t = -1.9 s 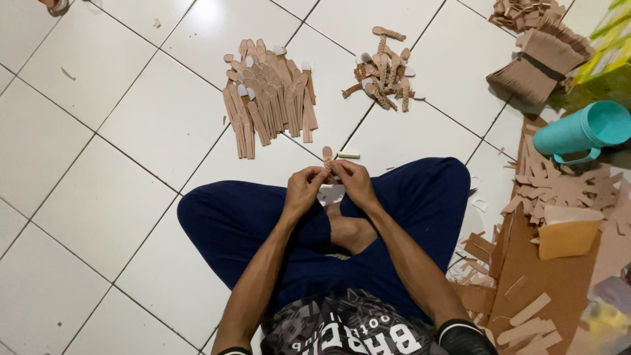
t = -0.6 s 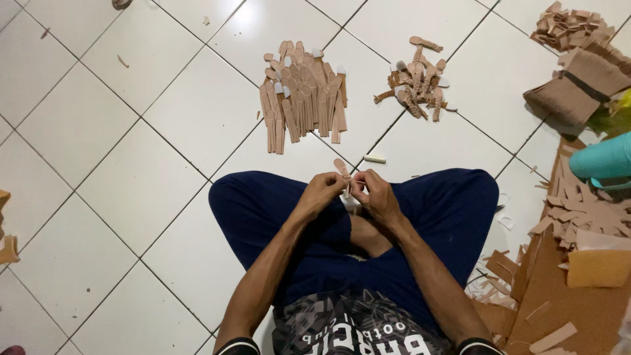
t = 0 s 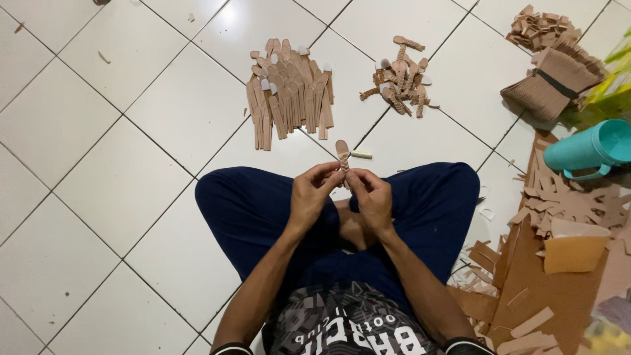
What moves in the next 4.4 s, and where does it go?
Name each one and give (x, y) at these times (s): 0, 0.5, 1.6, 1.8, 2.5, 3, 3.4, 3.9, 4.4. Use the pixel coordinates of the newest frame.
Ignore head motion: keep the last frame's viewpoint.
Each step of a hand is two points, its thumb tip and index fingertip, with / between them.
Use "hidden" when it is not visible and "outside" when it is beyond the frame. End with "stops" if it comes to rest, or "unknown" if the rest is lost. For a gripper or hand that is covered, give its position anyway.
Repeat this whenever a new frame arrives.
tan braided leather strap: (343, 160) (348, 164) (353, 167) (352, 167) (359, 162) (360, 168) (361, 176) (354, 172) (360, 174)
left hand: (341, 175)/(341, 164) (344, 180)/(345, 175) (349, 181)/(347, 176) (353, 180)/(353, 178) (356, 179)/(357, 177) (355, 183)/(355, 179) (356, 191)/(354, 190) (353, 191)/(356, 191) (357, 194)/(358, 187)
right hand: (351, 175)/(346, 173) (353, 181)/(350, 178) (357, 179)/(352, 181) (359, 179)/(356, 178) (363, 183)/(359, 177) (362, 189)/(360, 184) (364, 194)/(365, 190) stops

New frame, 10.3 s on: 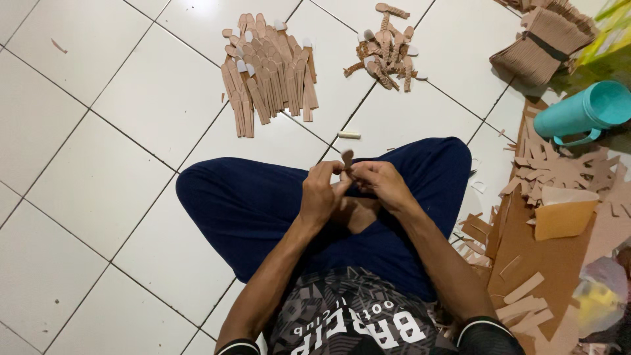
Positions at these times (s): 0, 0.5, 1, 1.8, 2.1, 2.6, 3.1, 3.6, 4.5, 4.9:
tan braided leather strap: (348, 163) (336, 154) (336, 174) (338, 199) (337, 203) (316, 177) (304, 183) (312, 173) (323, 164) (308, 167)
small cream thread spool: (349, 135) (349, 135) (349, 135) (349, 135) (349, 135) (351, 136) (354, 137) (356, 138) (396, 132) hidden
left hand: (346, 171)/(342, 166) (346, 171)/(351, 169) (344, 180)/(328, 176) (339, 200)/(342, 203) (336, 204)/(337, 208) (319, 178)/(320, 178) (305, 184)/(308, 182) (315, 178)/(316, 174) (321, 166)/(322, 162) (312, 170)/(314, 164)
right hand: (355, 168)/(349, 174) (355, 168)/(354, 162) (356, 171)/(363, 163) (348, 194)/(360, 189) (343, 202)/(352, 195) (332, 136)/(338, 130) (352, 148)/(359, 124) (353, 134)/(349, 122) (402, 127)/(393, 112) (425, 121)/(418, 109)

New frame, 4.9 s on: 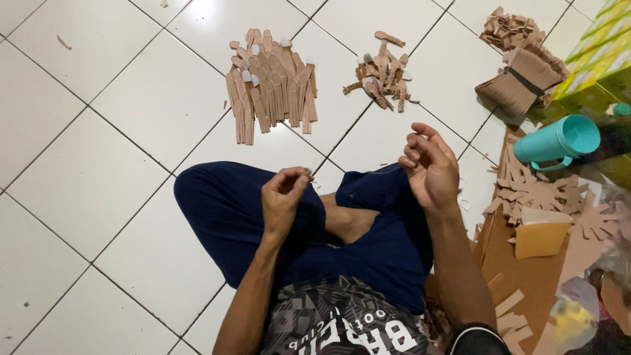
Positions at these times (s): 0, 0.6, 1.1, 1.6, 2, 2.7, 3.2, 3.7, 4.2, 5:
tan braided leather strap: (308, 176) (337, 175) (322, 170) (318, 168) (328, 186) (321, 181) (339, 244) (322, 188) (323, 192) (322, 187)
small cream thread spool: hidden hidden hidden hidden (363, 204) (350, 195) (350, 190) (350, 186) (340, 180) (348, 194)
left hand: (311, 179)/(313, 173) (347, 178)/(345, 171) (324, 167)/(327, 164) (321, 168)/(323, 167) (340, 190)/(338, 184) (326, 178)/(325, 178) (346, 243)/(358, 202) (323, 176)/(312, 152) (335, 186)/(316, 148) (336, 183)/(321, 149)
right hand: (419, 139)/(413, 128) (359, 196)/(357, 187) (345, 195)/(344, 189) (352, 200)/(349, 194) (347, 200)/(343, 195) (333, 191)/(330, 190) (350, 170)/(353, 178) (349, 188)/(351, 176) (344, 186)/(346, 178) (343, 199)/(339, 189)

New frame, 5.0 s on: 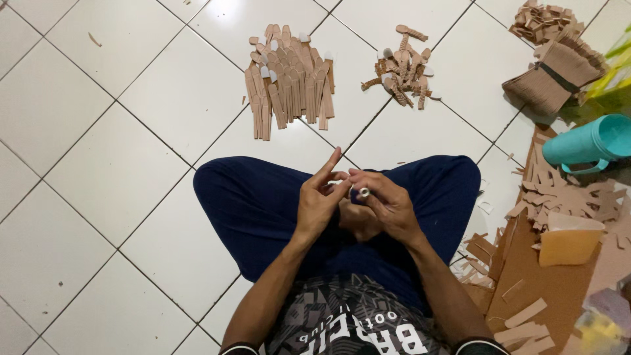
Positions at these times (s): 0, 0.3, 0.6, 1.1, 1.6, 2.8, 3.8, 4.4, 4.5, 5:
tan braided leather strap: (337, 184) (330, 168) (332, 168) (338, 183) (342, 184) hidden hidden hidden hidden hidden
small cream thread spool: (363, 193) (378, 178) (384, 210) (377, 187) (385, 181) (409, 141) (370, 126) (360, 131) (361, 134) (367, 145)
tan slit leather strap: hidden hidden hidden hidden hidden hidden hidden (297, 91) (297, 92) (356, 160)
left hand: (351, 181)/(337, 147) (337, 167)/(321, 143) (339, 164)/(335, 160) (349, 176)/(339, 167) (352, 185)/(342, 154) (296, 175)/(290, 164) (309, 112)/(303, 109) (310, 106)/(306, 109) (313, 109)/(311, 111) (348, 176)/(345, 169)
right hand: (358, 198)/(354, 188) (374, 183)/(364, 184) (372, 204)/(363, 212) (362, 180)/(357, 173) (365, 178)/(360, 173) (391, 132)/(389, 129) (360, 129)/(363, 121) (354, 134)/(361, 123) (355, 128)/(363, 119) (355, 157)/(353, 153)

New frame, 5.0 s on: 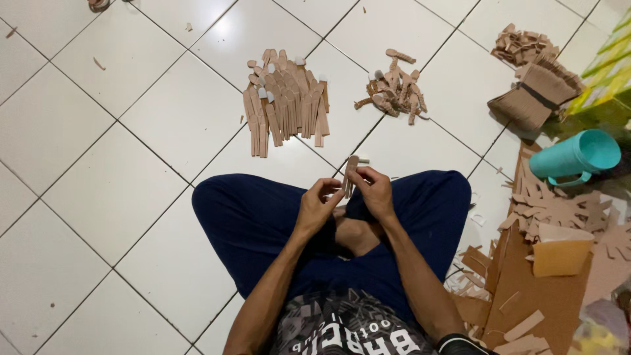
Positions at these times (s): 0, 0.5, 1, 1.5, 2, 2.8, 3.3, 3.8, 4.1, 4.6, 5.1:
tan slit leather strap: (350, 176) (342, 206) (344, 210) (337, 210) (347, 211) (352, 207) (350, 201) (349, 198) (348, 201) stops
left hand: (342, 191)/(339, 185) (339, 197)/(337, 193) (342, 201)/(341, 198) (339, 202)/(340, 203) (342, 203)/(344, 202) (339, 202)/(350, 207) (348, 204)/(343, 202) stops
right hand: (349, 172)/(347, 169) (350, 198)/(347, 194) (352, 198)/(347, 199) (346, 205)/(341, 201) (352, 202)/(351, 200) (353, 203)/(357, 197) (356, 202)/(350, 202) (354, 204)/(350, 201) (355, 207)/(351, 201) (357, 203)/(354, 199) (351, 209)/(350, 201)

